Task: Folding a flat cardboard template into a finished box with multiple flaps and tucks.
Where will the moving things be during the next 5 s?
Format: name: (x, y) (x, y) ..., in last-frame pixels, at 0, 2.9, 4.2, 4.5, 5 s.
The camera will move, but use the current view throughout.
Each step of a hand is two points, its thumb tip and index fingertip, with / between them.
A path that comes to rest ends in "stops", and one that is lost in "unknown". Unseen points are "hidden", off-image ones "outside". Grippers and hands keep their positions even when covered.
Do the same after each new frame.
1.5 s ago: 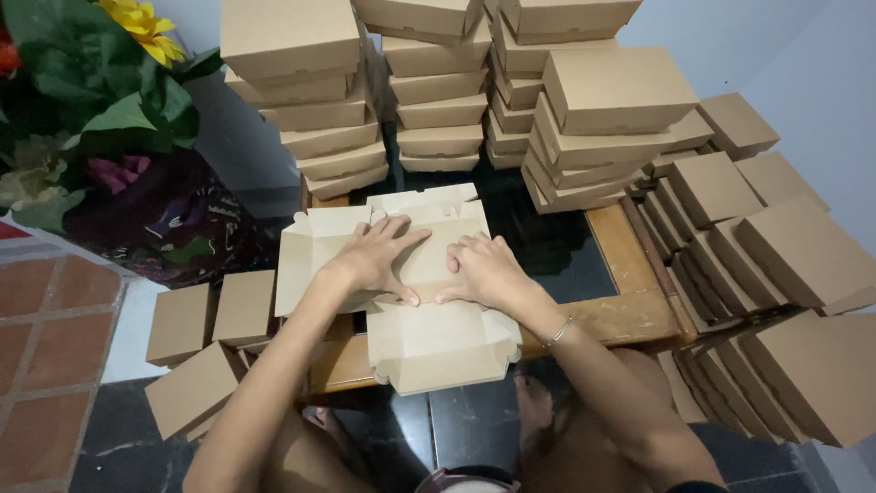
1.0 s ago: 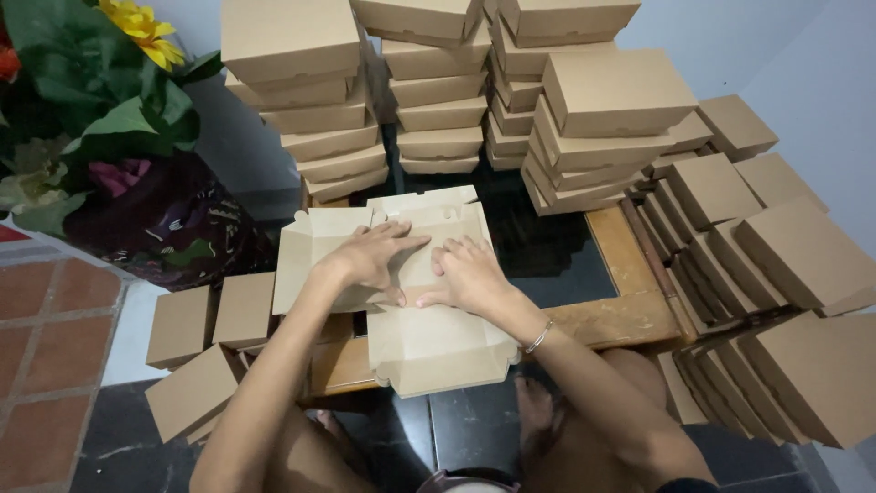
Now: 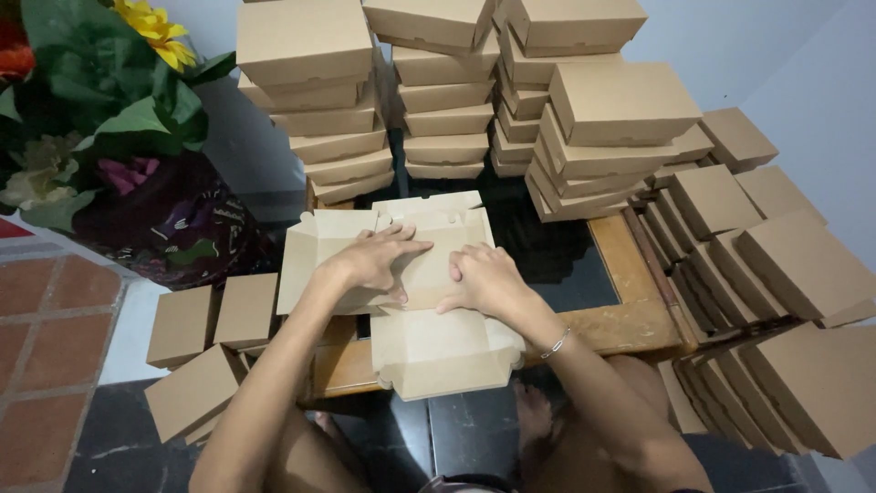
flat cardboard box template: (386, 262) (386, 256) (385, 255) (369, 261) (367, 259)
left hand: (403, 307)/(429, 245) outside/(511, 482) (438, 301)/(429, 290) (419, 290)/(414, 289) (440, 267)/(432, 285)
right hand: (438, 317)/(460, 281) (443, 307)/(463, 281) (465, 312)/(473, 269) (478, 320)/(476, 281) (473, 307)/(463, 295)

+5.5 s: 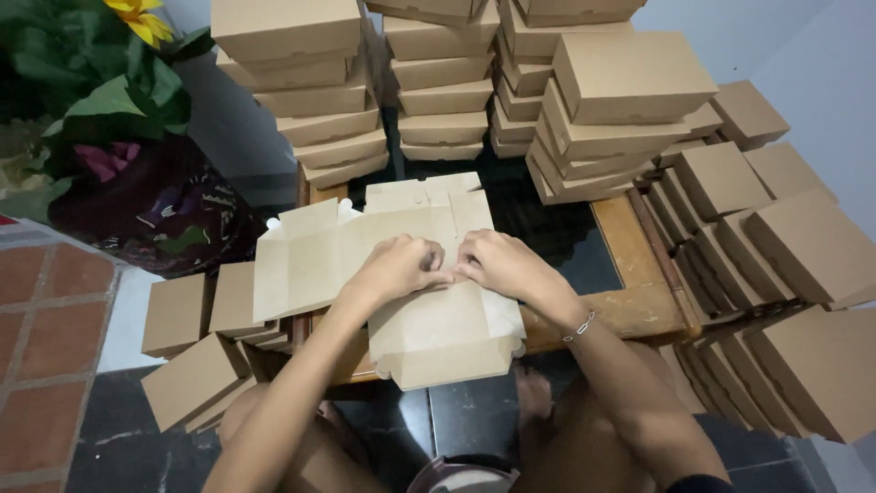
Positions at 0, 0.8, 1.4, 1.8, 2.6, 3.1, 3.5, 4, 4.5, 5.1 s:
flat cardboard box template: (356, 257) (354, 258) (354, 257) (354, 258) (356, 258) (359, 258) (359, 277) (357, 276) (398, 211) (393, 199)
left hand: (454, 286)/(437, 277) (445, 278)/(433, 275) (443, 277)/(433, 275) (442, 277)/(432, 277) (407, 250)/(405, 245) (378, 243)/(361, 180) (365, 223)/(365, 219) (349, 198)/(352, 197) (314, 189)/(316, 196) (305, 158)/(248, 159)
right hand: (463, 269)/(468, 273) (460, 283)/(472, 270) (444, 288)/(463, 273) (452, 290)/(463, 269) (474, 282)/(473, 273) (475, 278)/(474, 271) (477, 278)/(477, 270) (469, 273)/(463, 269) (482, 242)/(442, 236) (483, 219)/(485, 194)

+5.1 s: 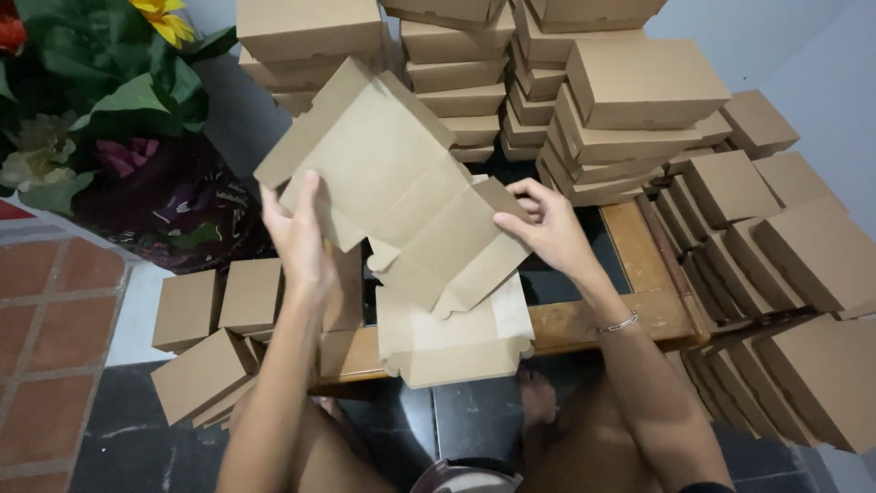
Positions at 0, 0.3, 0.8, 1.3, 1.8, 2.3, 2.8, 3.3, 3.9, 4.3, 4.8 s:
flat cardboard box template: (408, 199) (448, 226) (485, 300) (492, 273) (511, 272) stops
left hand: (325, 157)/(268, 157) (341, 211)/(326, 173) (384, 291)/(394, 279) (408, 277)/(411, 282) (409, 342)/(409, 302) (408, 316)/(408, 308) (414, 305)/(417, 264) (411, 312)/(414, 243) (410, 312)/(413, 232) (414, 299)/(414, 233) (416, 295)/(415, 232)
right hand: (496, 220)/(498, 196) (530, 191)/(541, 182) (505, 220)/(508, 205) (506, 252)/(510, 230) (434, 301)/(424, 272) (431, 297)/(423, 274) (422, 306)/(426, 279) (419, 312)/(423, 270) (412, 317)/(421, 269) (400, 317)/(420, 267) (393, 318)/(418, 260)

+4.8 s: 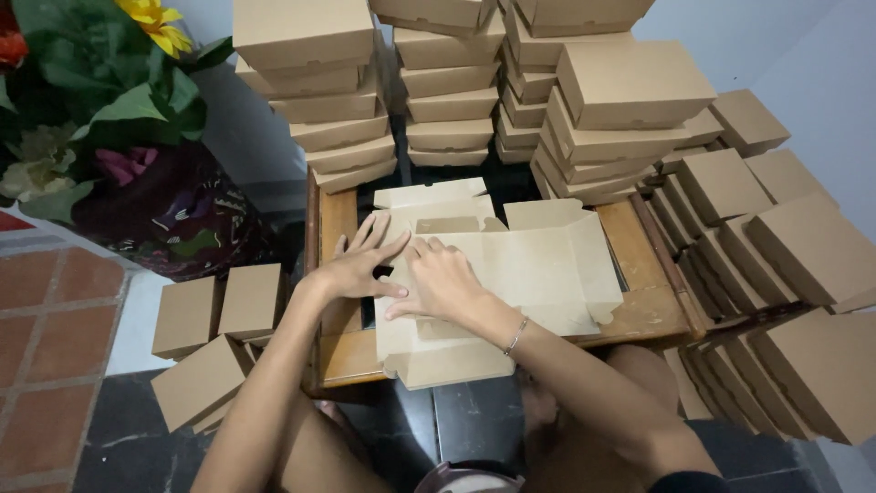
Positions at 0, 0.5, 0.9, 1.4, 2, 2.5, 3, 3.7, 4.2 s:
flat cardboard box template: (505, 271) (505, 270) (505, 270) (509, 276) (499, 276) (494, 273) (471, 258) (463, 251) (465, 252)
left hand: (412, 298)/(410, 235) (411, 300)/(407, 233) (416, 283)/(415, 224) (417, 254)/(406, 193) (383, 239)/(392, 218) (409, 255)/(407, 250) (386, 241)/(388, 228) (430, 311)/(416, 301) (405, 304)/(404, 303)
right hand: (389, 321)/(413, 263) (416, 328)/(422, 275) (412, 337)/(421, 282) (415, 352)/(418, 282) (427, 369)/(417, 283) (428, 349)/(419, 291) (438, 327)/(422, 289) (444, 296)/(448, 301) (445, 285)/(456, 293)

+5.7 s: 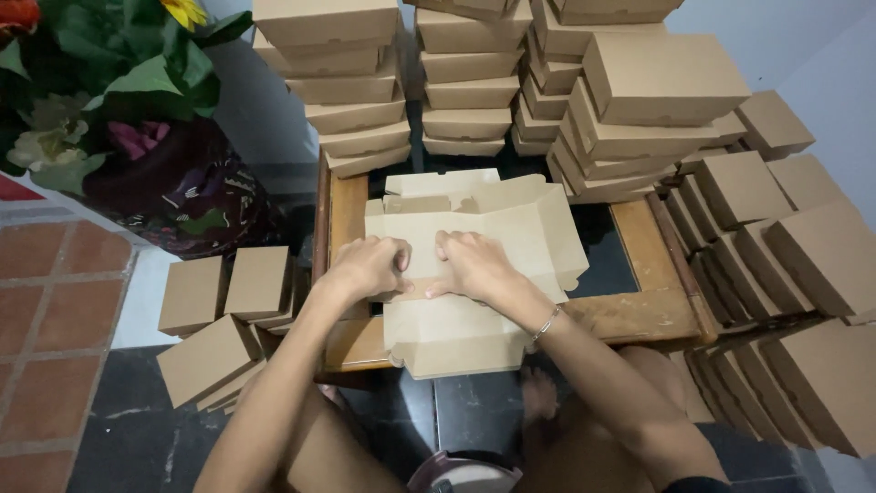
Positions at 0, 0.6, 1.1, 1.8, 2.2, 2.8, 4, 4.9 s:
flat cardboard box template: (475, 244) (473, 245) (472, 247) (473, 247) (475, 243) (450, 237) stops
left hand: (408, 290)/(404, 275) (404, 287)/(400, 275) (405, 281)/(404, 279) (411, 279)/(408, 269) (443, 289)/(437, 286) (440, 297)/(425, 289) (440, 275)/(439, 275) (443, 274)/(441, 281)
right hand: (431, 299)/(446, 261) (409, 298)/(426, 260) (394, 307)/(419, 261) (450, 301)/(476, 267) (482, 337)/(478, 283) (460, 296)/(465, 290) (457, 280)/(467, 270) (447, 281)/(460, 268)

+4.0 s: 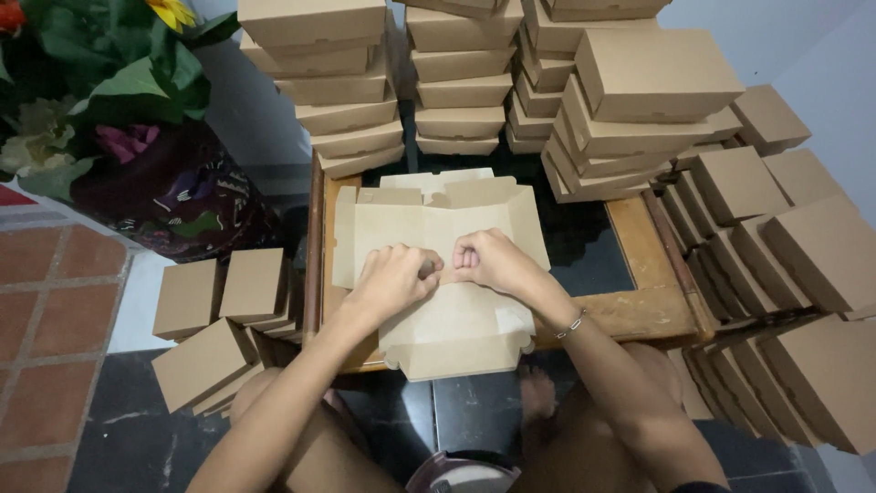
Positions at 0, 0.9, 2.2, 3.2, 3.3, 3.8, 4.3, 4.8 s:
flat cardboard box template: (439, 238) (438, 239) (398, 242) stops
left hand: (434, 276)/(434, 276) (437, 276)/(435, 282) (419, 288)/(415, 279) (450, 268)/(438, 286) (445, 266)/(442, 278) (438, 262)/(441, 253) (432, 265)/(431, 266) (439, 245)/(424, 275)
right hand: (452, 281)/(461, 271) (441, 283)/(455, 268) (476, 316)/(462, 270) (470, 267)/(467, 270) (469, 262)/(467, 266) (472, 266)/(476, 245) (472, 272)/(486, 249) (457, 276)/(473, 253)

